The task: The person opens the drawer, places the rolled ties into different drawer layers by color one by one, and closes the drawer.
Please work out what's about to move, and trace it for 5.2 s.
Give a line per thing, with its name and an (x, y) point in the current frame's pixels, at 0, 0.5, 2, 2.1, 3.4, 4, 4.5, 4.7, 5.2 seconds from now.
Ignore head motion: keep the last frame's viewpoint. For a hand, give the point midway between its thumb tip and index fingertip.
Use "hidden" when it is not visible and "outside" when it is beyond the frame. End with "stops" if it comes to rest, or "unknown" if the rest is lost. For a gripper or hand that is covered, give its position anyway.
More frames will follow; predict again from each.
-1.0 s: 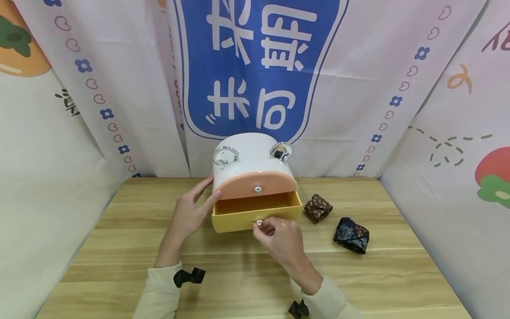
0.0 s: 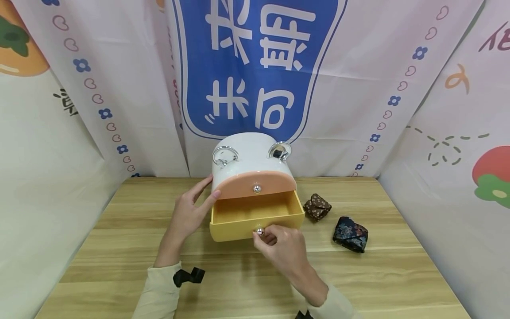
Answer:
brown patterned rolled tie: (317, 207) (317, 207) (317, 207) (317, 207) (316, 207) (315, 207) (313, 206) (313, 204) (314, 194)
right hand: (251, 236) (252, 240) (293, 245) (297, 238) (311, 204) (310, 214) (309, 212) (309, 209) (310, 200)

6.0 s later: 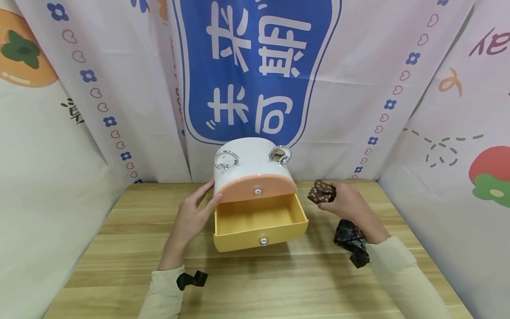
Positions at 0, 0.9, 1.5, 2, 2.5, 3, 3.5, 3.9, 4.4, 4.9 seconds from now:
brown patterned rolled tie: (321, 193) (327, 194) (316, 193) (299, 200) (282, 206) (270, 211) (262, 213) (258, 213) stops
right hand: (315, 197) (320, 196) (309, 196) (292, 204) (278, 210) (268, 215) (264, 220) (260, 222) (254, 222) (254, 221)

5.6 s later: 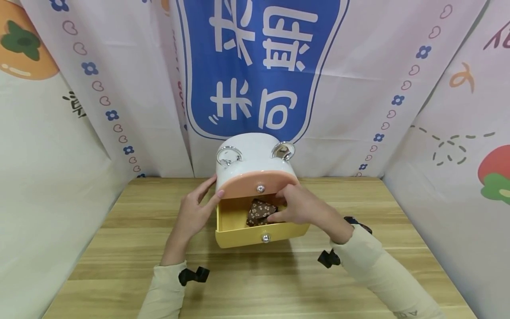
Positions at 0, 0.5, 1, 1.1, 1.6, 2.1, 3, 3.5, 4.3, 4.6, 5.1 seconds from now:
yellow drawer: (261, 228) (261, 228) (261, 228) (261, 228) (261, 228) (263, 228) (261, 223) (260, 219) (260, 213) (260, 210) (259, 207)
right hand: (265, 216) (273, 207) (272, 231) (269, 237) (263, 248) (258, 245) (257, 240) (256, 234) (254, 226) (254, 222) (253, 218)

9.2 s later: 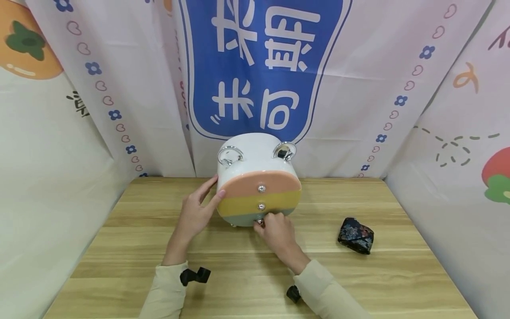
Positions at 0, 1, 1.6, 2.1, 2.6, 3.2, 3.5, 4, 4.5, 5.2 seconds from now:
gray-green drawer: (257, 220) (258, 223) (259, 227) (261, 232) (262, 234) stops
right hand: (252, 227) (255, 233) (256, 243) (259, 253) (260, 259) (260, 263) (260, 265) (273, 273) (291, 262) (324, 247)

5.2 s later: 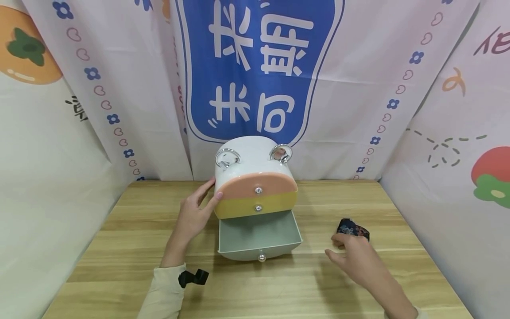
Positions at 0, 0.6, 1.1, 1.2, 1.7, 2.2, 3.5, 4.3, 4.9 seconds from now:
dark navy floral rolled tie: (352, 231) (352, 231) (352, 231) (351, 235) (352, 235) (352, 234) (342, 227) (330, 220) (315, 219)
right hand: (320, 247) (347, 226) (346, 232) (346, 233) (344, 236) (349, 237) (338, 227) (324, 221) (311, 219)

